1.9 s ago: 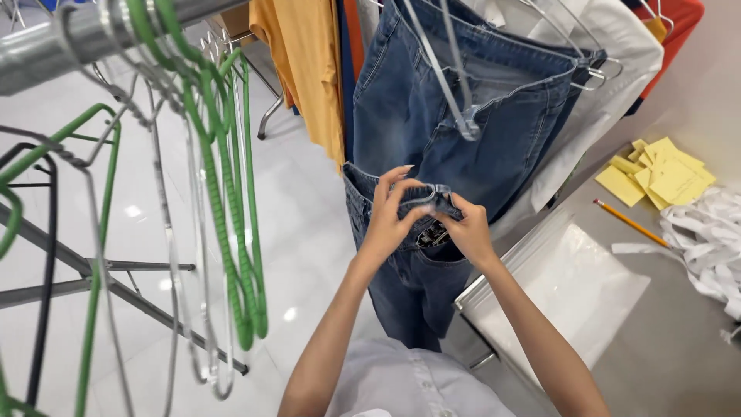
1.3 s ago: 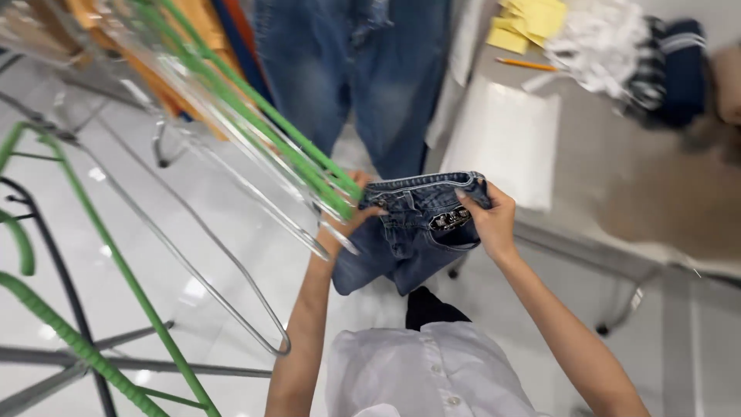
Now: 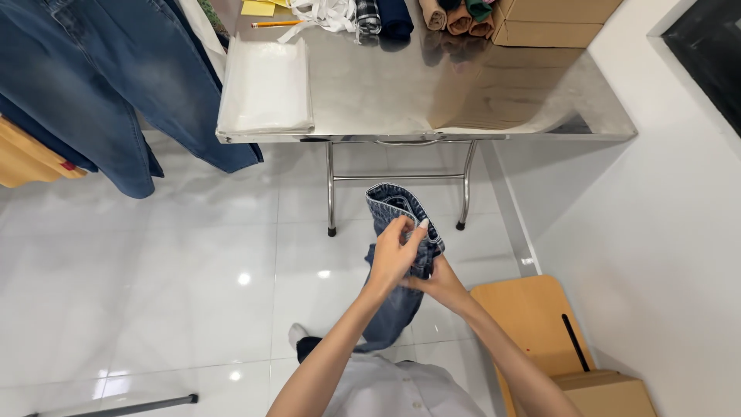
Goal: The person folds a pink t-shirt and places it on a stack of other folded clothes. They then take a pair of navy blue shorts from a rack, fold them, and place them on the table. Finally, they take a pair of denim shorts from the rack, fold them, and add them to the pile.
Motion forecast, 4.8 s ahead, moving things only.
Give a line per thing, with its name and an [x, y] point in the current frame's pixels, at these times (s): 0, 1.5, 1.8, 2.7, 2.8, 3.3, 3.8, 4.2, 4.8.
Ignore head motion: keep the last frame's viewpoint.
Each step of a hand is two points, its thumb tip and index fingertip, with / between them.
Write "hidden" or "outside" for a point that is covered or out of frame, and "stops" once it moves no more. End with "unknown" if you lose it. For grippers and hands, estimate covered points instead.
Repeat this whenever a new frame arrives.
dark blue denim jeans: [399, 264] [408, 130] [416, 95] [423, 87] [420, 90] [418, 94] [416, 98] stops
left hand: [425, 225]/[420, 232] [409, 93]/[402, 86] [403, 71]/[395, 62] [398, 51]/[397, 29] [398, 55]/[396, 34] [404, 47]/[399, 52] [404, 71]/[395, 63] [400, 75]/[390, 68] [400, 84]/[391, 69]
right hand: [403, 275]/[409, 244] [444, 99]/[453, 99] [450, 77]/[459, 72] [451, 38]/[444, 24] [447, 45]/[440, 29] [435, 52]/[432, 50] [420, 58]/[420, 48] [412, 76]/[403, 68] [414, 72]/[410, 53]

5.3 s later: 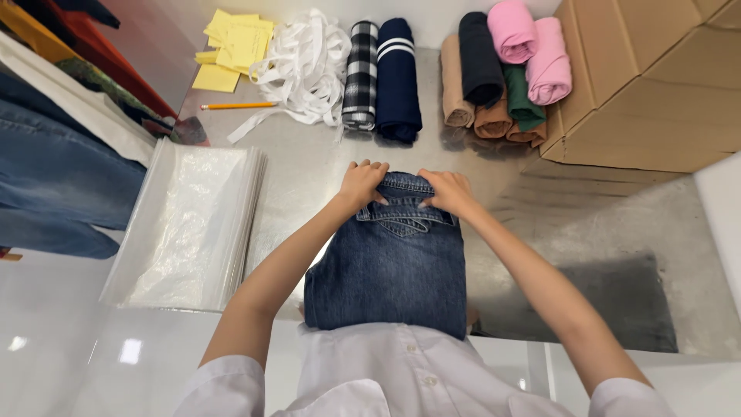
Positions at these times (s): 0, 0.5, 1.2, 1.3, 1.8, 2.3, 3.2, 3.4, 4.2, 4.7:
dark blue denim jeans: [394, 255] [393, 255] [389, 241] [388, 240] [388, 243] [386, 243] [392, 242] [391, 243] [390, 251] [391, 261]
left hand: [383, 205]/[383, 174] [377, 183]/[380, 178] [370, 162]/[377, 156] [370, 163]/[377, 156] [367, 175]/[374, 163] [379, 213]/[382, 164] [389, 212]/[380, 171] [393, 209]/[380, 171] [371, 216]/[379, 175] [367, 211]/[383, 185]
right hand: [421, 208]/[420, 182] [427, 188]/[415, 173] [408, 194]/[408, 159] [408, 191]/[406, 160] [399, 197]/[400, 168] [408, 200]/[406, 165] [400, 206]/[389, 174] [399, 207]/[387, 177] [411, 211]/[393, 180] [412, 229]/[404, 189]

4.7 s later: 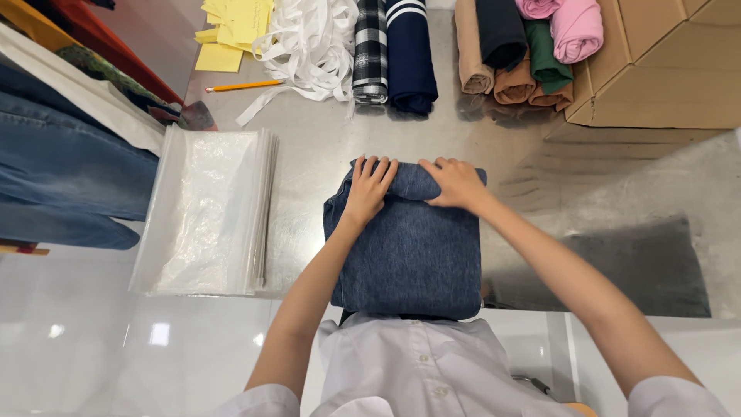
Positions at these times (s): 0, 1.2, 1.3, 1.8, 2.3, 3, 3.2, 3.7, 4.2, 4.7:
left hand: [381, 188]/[396, 160] [392, 219]/[393, 172] [386, 222]/[391, 167] [380, 229]/[392, 181] [375, 193]/[391, 165] [388, 218]/[392, 187] [391, 181]/[377, 161] [373, 186]/[367, 174] [379, 189]/[357, 168] [392, 213]/[388, 188]
right hand: [427, 204]/[418, 163] [411, 217]/[406, 168] [411, 219]/[406, 169] [418, 230]/[412, 183] [416, 198]/[404, 167] [409, 209]/[394, 173] [408, 206]/[394, 171] [404, 222]/[391, 178] [402, 218]/[391, 177] [411, 218]/[395, 175]

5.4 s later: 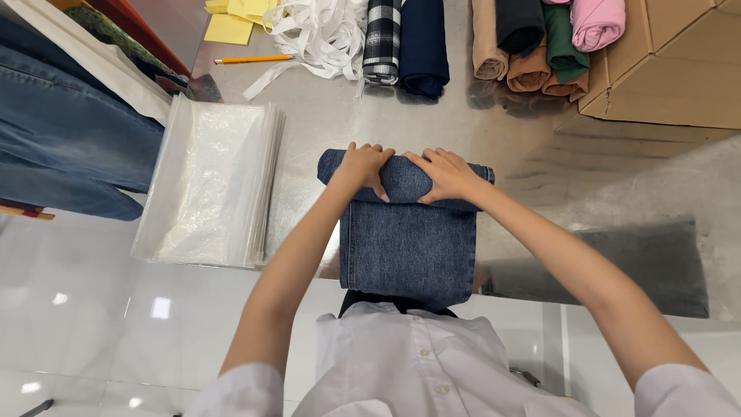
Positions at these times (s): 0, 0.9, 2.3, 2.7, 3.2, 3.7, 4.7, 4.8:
left hand: [387, 204]/[396, 151] [391, 172]/[403, 140] [393, 199]/[401, 180] [395, 219]/[400, 197] [406, 243]/[393, 214] [405, 200]/[407, 160] [399, 190]/[396, 177] [395, 193]/[395, 177]
right hand: [421, 203]/[406, 155] [447, 189]/[445, 149] [449, 202]/[444, 164] [440, 217]/[447, 182] [443, 217]/[451, 175] [450, 228]/[446, 190] [457, 212]/[449, 181] [442, 206]/[437, 168]

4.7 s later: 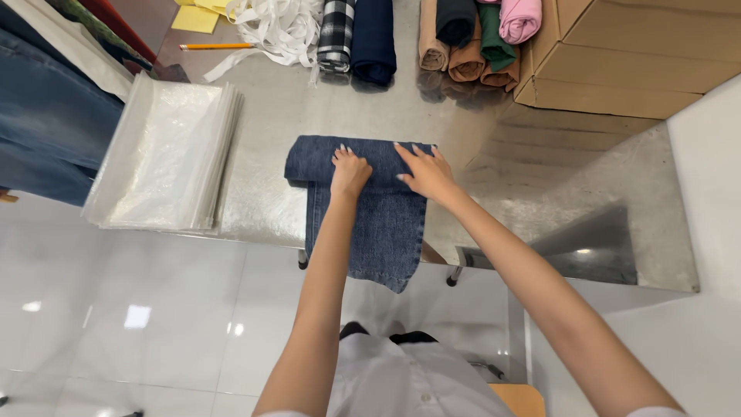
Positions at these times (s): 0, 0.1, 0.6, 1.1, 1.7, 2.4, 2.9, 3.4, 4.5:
dark blue denim jeans: [366, 191] [367, 188] [363, 193] [360, 190] [357, 192] [351, 187] [354, 186] [351, 196] [362, 207]
left hand: [352, 161]/[350, 150] [348, 163]/[349, 149] [357, 186]/[359, 137] [351, 178]/[368, 134] [345, 169]/[359, 149] [352, 201]/[356, 178] [357, 202]/[358, 177] [361, 211]/[361, 159] [359, 221]/[363, 197]
right hand: [400, 176]/[393, 148] [388, 172]/[384, 138] [377, 182]/[375, 137] [378, 177]/[375, 136] [378, 186]/[368, 141] [362, 198]/[355, 157] [366, 194]/[364, 145] [367, 207]/[362, 162] [389, 232]/[388, 194]

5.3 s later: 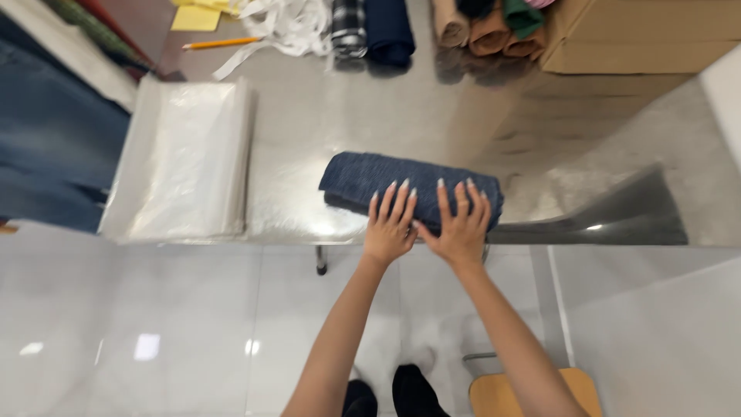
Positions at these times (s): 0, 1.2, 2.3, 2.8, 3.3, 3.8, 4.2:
dark blue denim jeans: [412, 193] [414, 183] [411, 169] [409, 169] [410, 166] [411, 147] [407, 138]
left hand: [413, 223]/[417, 195] [367, 147]/[367, 152] [398, 135]/[381, 144] [398, 141]/[379, 146] [393, 142]/[381, 143] [392, 105]/[395, 110] [374, 94]/[347, 100]
right hand: [416, 221]/[439, 186] [451, 152]/[447, 149] [445, 139]/[440, 141] [430, 142]/[441, 142] [430, 141]/[442, 140] [396, 134]/[411, 138] [398, 132]/[413, 133]

